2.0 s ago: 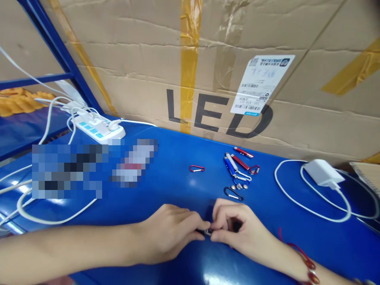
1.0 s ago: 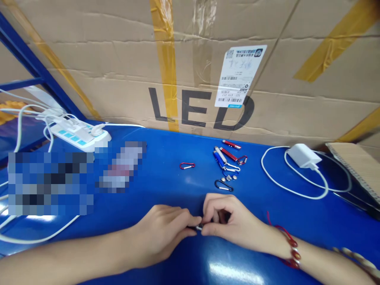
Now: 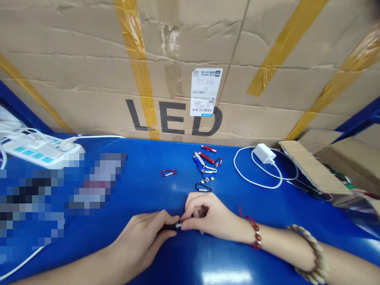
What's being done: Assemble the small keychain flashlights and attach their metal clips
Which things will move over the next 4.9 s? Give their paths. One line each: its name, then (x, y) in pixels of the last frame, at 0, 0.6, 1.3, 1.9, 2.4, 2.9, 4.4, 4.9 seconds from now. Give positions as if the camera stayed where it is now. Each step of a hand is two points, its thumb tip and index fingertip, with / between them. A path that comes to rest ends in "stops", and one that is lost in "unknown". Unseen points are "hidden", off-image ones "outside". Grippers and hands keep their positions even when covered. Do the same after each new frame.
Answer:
black mini flashlight: (171, 226) (169, 225) (170, 218) (171, 226) (168, 228) (167, 223) (161, 230) (162, 231)
small flashlight end cap with ring: (179, 225) (175, 226) (175, 217) (177, 227) (174, 227) (173, 223) (168, 232) (170, 233)
left hand: (173, 227)/(177, 225) (168, 228)/(176, 227) (169, 220)/(178, 219) (172, 230)/(176, 232) (169, 229)/(167, 235) (167, 222)/(171, 226) (166, 231)/(167, 247) (166, 233)/(181, 226)
right hand: (179, 229)/(183, 226) (170, 239)/(182, 229) (178, 221)/(176, 219) (178, 229)/(179, 235) (171, 228)/(184, 236) (172, 224)/(185, 232) (167, 238)/(175, 235) (160, 243)/(183, 242)

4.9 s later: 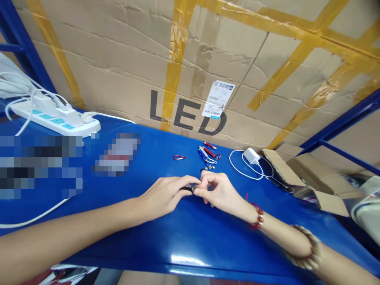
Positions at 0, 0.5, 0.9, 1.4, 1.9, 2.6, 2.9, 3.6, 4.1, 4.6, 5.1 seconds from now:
black mini flashlight: (188, 188) (185, 174) (185, 174) (188, 187) (191, 190) (191, 190) (189, 189) (189, 184) (187, 178) stops
black carabiner clip: (204, 170) (204, 170) (204, 170) (204, 170) (204, 170) hidden hidden hidden (207, 173) (203, 182) (201, 179)
small flashlight end cap with ring: (194, 188) (190, 174) (190, 174) (195, 188) (196, 191) (196, 191) (195, 190) (193, 185) (192, 178) stops
left hand: (189, 189)/(200, 186) (186, 175)/(193, 176) (186, 175)/(191, 176) (188, 189)/(192, 192) (191, 191)/(199, 195) (190, 191)/(193, 198) (189, 190)/(190, 196) (188, 185)/(195, 187) (189, 178)/(192, 183) (192, 180)/(196, 186) (191, 180)/(193, 189)
right hand: (190, 190)/(203, 196) (209, 174)/(210, 170) (201, 179)/(195, 167) (194, 190)/(199, 189) (192, 191)/(198, 187) (197, 190)/(198, 194) (194, 190)/(198, 194) (194, 186)/(201, 188) (211, 178)/(210, 178) (200, 186)/(197, 185) (199, 183)/(192, 170)

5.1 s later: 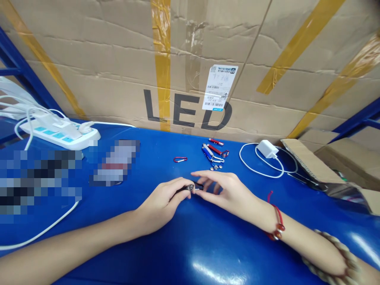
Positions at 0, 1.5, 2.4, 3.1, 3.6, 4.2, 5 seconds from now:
black mini flashlight: (186, 188) (186, 191) (182, 183) (182, 185) (182, 186) (178, 181) (185, 196)
black carabiner clip: (200, 188) (199, 194) (191, 193) (195, 191) (198, 172) (191, 178) (195, 207)
small flashlight end cap with ring: (192, 188) (192, 191) (188, 181) (189, 184) (189, 184) (185, 179) (194, 195)
left hand: (189, 189)/(192, 199) (188, 193)/(187, 204) (188, 185)/(192, 188) (188, 186)/(193, 192) (186, 186)/(190, 196) (184, 181)/(187, 192) (190, 197)/(198, 193)
right hand: (198, 192)/(190, 177) (195, 200)/(189, 200) (194, 200)/(186, 196) (192, 198)/(191, 200) (203, 178)/(194, 168) (195, 188)/(185, 170) (191, 199)/(197, 199)

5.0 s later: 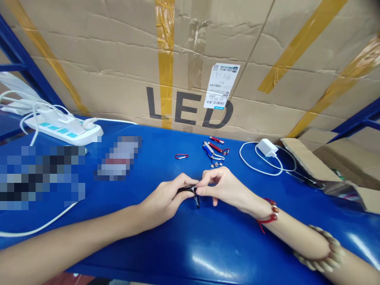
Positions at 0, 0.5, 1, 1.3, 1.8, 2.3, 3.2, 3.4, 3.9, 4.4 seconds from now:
black mini flashlight: (186, 189) (185, 190) (182, 191) (184, 188) (187, 183) (181, 177) (183, 179) stops
black carabiner clip: (197, 199) (197, 203) hidden hidden hidden (211, 182) (200, 178) (207, 182) (202, 175) (206, 176)
small flashlight end cap with ring: (195, 189) hidden hidden hidden hidden hidden (199, 174) (204, 170) (197, 170) (197, 179)
left hand: (191, 191)/(199, 187) (191, 192)/(198, 198) (186, 192)/(191, 188) (184, 192)/(193, 190) (191, 186)/(197, 183) (190, 179)/(195, 174) (191, 180)/(193, 179) (192, 180)/(195, 179) (191, 180)/(195, 180) (192, 183)/(194, 182)
right hand: (192, 192)/(198, 193) (191, 184)/(173, 188) (185, 193)/(171, 192) (188, 189)/(197, 205) (200, 166)/(183, 165) (202, 189)/(190, 168) (199, 176)/(205, 175) (200, 174)/(202, 170) (201, 171)/(194, 165) (202, 181)/(196, 174)

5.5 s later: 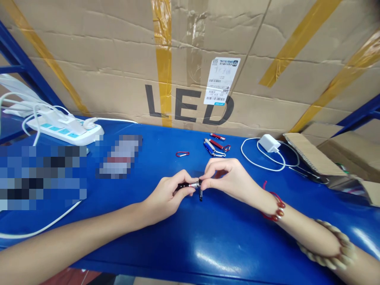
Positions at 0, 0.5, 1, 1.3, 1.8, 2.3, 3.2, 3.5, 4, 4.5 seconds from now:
black mini flashlight: (187, 185) (187, 181) (191, 170) (202, 173) (200, 171) (198, 169) (206, 165) (228, 139) (226, 139) (200, 172)
black carabiner clip: (201, 193) (197, 190) (207, 183) hidden hidden hidden (192, 168) (198, 168) (211, 166) (226, 165)
left hand: (193, 187)/(194, 189) (193, 183)/(201, 178) (202, 170)/(205, 175) (211, 171)/(216, 168) (200, 167)/(199, 159) (182, 149)/(185, 151) (197, 167)/(198, 165) (197, 167)/(198, 164) (196, 169)/(199, 164) (199, 174)/(202, 181)
right hand: (198, 185)/(203, 186) (196, 181)/(205, 186) (207, 165)/(188, 153) (200, 160)/(193, 173) (188, 168)/(201, 185) (194, 167)/(193, 180) (202, 167)/(197, 167) (228, 137)/(226, 144) (225, 137)/(222, 142) (208, 181)/(196, 160)

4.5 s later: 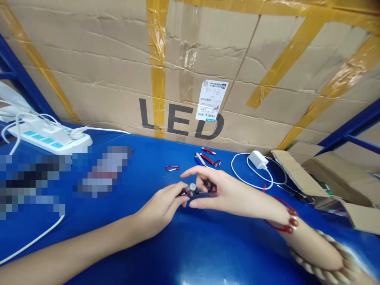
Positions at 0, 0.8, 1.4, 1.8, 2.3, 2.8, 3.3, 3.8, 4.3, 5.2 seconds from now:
black mini flashlight: (186, 192) (183, 184) (183, 187) (185, 193) (185, 194) (189, 201) (187, 195) (183, 195) (180, 195) (177, 196)
black carabiner clip: (210, 187) (200, 187) (193, 193) (193, 201) (190, 204) (196, 208) (192, 202) hidden hidden hidden
small flashlight end cap with ring: hidden (193, 177) (190, 182) (194, 192) (192, 192) (196, 200) (194, 193) hidden hidden hidden
left hand: (185, 194)/(188, 202) (182, 185)/(183, 200) (182, 188)/(185, 199) (183, 195)/(194, 195) (183, 196)/(196, 190) (187, 204)/(201, 199) (185, 197)/(199, 191) (183, 196)/(192, 199) (182, 194)/(186, 198) (173, 171)/(174, 170)
right hand: (191, 205)/(182, 180) (196, 174)/(189, 174) (193, 179)/(190, 179) (197, 198)/(201, 196) (191, 198)/(201, 195) (197, 204)/(199, 209) (190, 198)/(206, 191) (178, 172)/(166, 172) (173, 178)/(188, 212) (165, 200)/(192, 212)

